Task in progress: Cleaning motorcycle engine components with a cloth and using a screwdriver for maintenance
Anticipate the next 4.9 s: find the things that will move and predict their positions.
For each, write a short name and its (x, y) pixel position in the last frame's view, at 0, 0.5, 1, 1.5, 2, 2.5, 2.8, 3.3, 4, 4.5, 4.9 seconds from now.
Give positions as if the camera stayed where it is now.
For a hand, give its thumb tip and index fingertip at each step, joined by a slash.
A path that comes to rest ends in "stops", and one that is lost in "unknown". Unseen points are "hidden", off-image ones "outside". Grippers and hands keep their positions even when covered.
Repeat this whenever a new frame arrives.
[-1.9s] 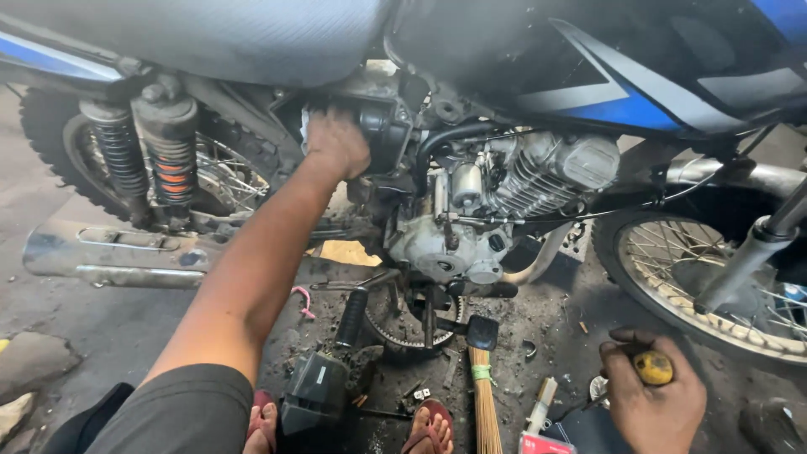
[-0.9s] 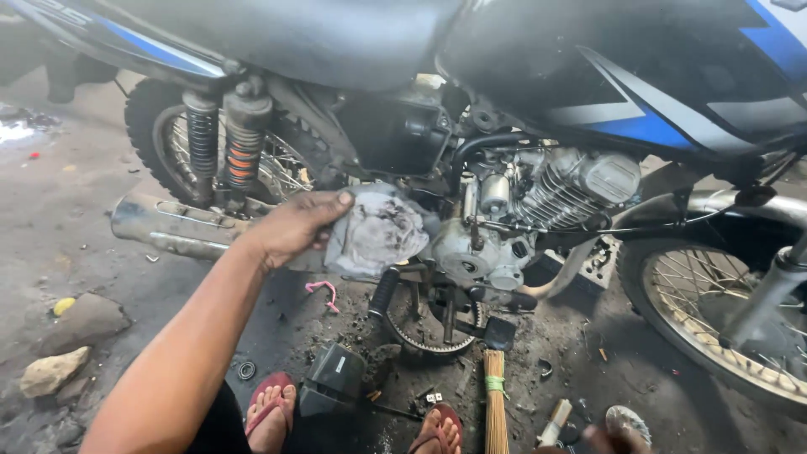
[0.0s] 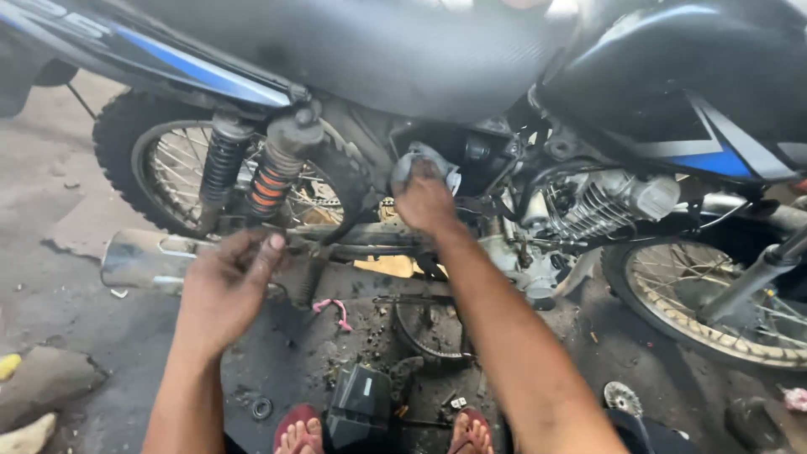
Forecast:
grey stained cleaning cloth: (424, 168) (422, 223) (403, 183) (442, 159) (434, 162) (433, 175) (425, 160) (431, 157) (425, 211) (419, 266) (639, 187)
left hand: (281, 243)/(285, 245) (283, 302)/(287, 301) (322, 306)/(322, 301) (335, 303)/(331, 292) (344, 312)/(331, 305) (345, 320)/(339, 307) (346, 318)/(342, 311) (347, 315)/(345, 306) (342, 327)/(338, 319) (331, 339)/(326, 331) (355, 343)/(347, 335)
right hand: (398, 176)/(407, 168) (417, 231)/(434, 231) (379, 209)/(423, 168) (446, 189)/(440, 144) (429, 179)/(434, 155) (405, 206)/(406, 181) (412, 185)/(413, 169) (404, 165)/(404, 159) (409, 175)/(409, 174) (446, 258)/(427, 235) (605, 205)/(610, 178)

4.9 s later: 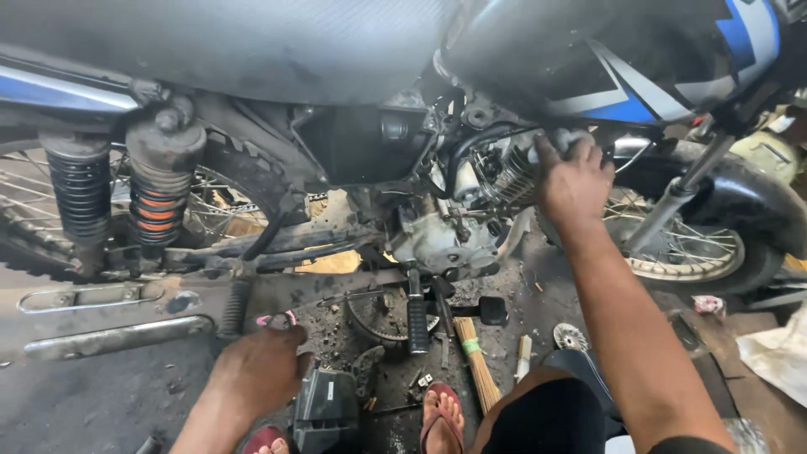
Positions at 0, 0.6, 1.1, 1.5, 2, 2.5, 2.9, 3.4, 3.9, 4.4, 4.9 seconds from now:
grey stained cleaning cloth: (567, 141) (509, 212) (406, 127) (350, 132) (353, 136) (347, 176) (341, 170) (361, 160) (383, 159) (360, 164) (346, 154)
left hand: (307, 355)/(297, 348) (327, 352)/(316, 350) (313, 343)/(303, 341) (312, 358)/(302, 350) (304, 351)/(299, 343) (308, 353)/(297, 344) (289, 375)/(285, 356) (263, 367)/(275, 358) (256, 348)/(263, 341) (268, 357)/(274, 351) (279, 346)/(277, 342)
right hand: (538, 165)/(540, 135) (514, 221)/(533, 233) (418, 157)/(422, 141) (316, 187)/(343, 134) (356, 174)/(360, 168) (365, 152)/(355, 156) (348, 126)/(344, 139) (377, 118)/(381, 127) (409, 111)/(405, 121) (370, 120)/(369, 128) (361, 124)/(359, 132)

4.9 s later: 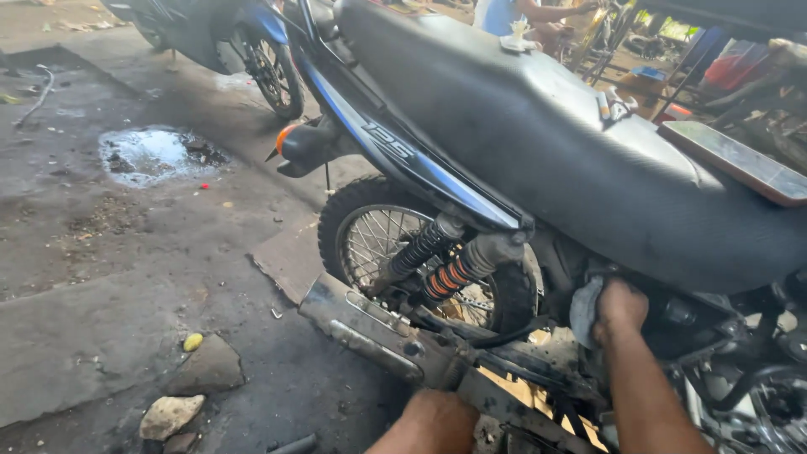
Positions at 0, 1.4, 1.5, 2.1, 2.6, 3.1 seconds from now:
grey stained cleaning cloth: (588, 309) (624, 376) (616, 334) (667, 352) (618, 322) (626, 337)
left hand: (473, 440)/(466, 436) outside/(483, 444) (496, 452)/(484, 440) outside/(496, 449) outside (461, 445)/(451, 434)
right hand: (616, 291)/(609, 297) (659, 351)/(657, 349) (646, 313)/(648, 309) (670, 321)/(682, 339) (602, 330)/(618, 312) (584, 350)/(615, 318)

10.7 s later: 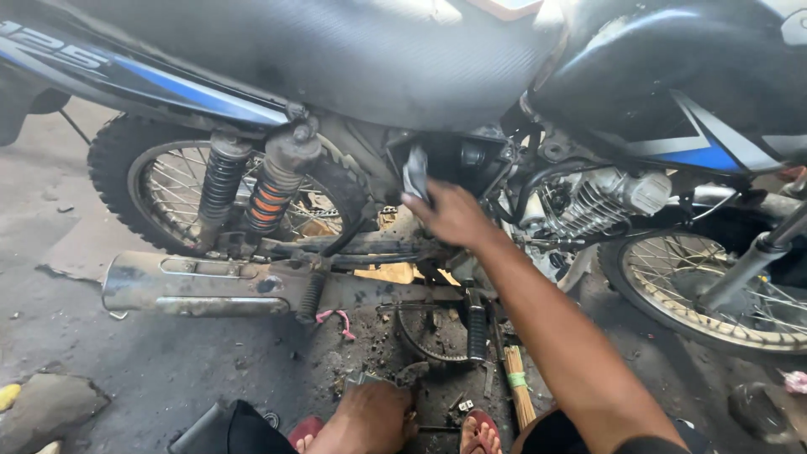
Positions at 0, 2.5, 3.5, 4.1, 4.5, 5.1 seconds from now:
grey stained cleaning cloth: (416, 175) (442, 271) (459, 142) (447, 151) (448, 148) hidden
left hand: (417, 424)/(405, 412) (389, 324)/(393, 299) (457, 152)/(468, 129) (464, 184)/(460, 140) (456, 168)/(457, 157) (449, 165)/(446, 168)
right hand: (406, 199)/(414, 191) (499, 269)/(492, 241) (555, 321)/(543, 290) (544, 335)/(522, 305) (529, 344)/(502, 306) (526, 362)/(503, 324)

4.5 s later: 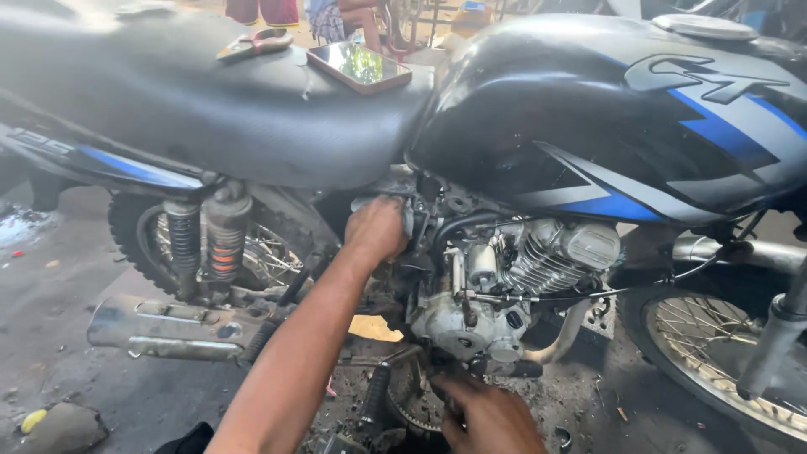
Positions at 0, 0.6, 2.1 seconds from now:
grey stained cleaning cloth: (385, 212) hidden (363, 238)
left hand: (392, 231)/(397, 220) (388, 228)/(390, 230) (376, 257)/(379, 227)
right hand: (451, 421)/(429, 375) (443, 443)/(426, 396) (450, 405)/(435, 373)

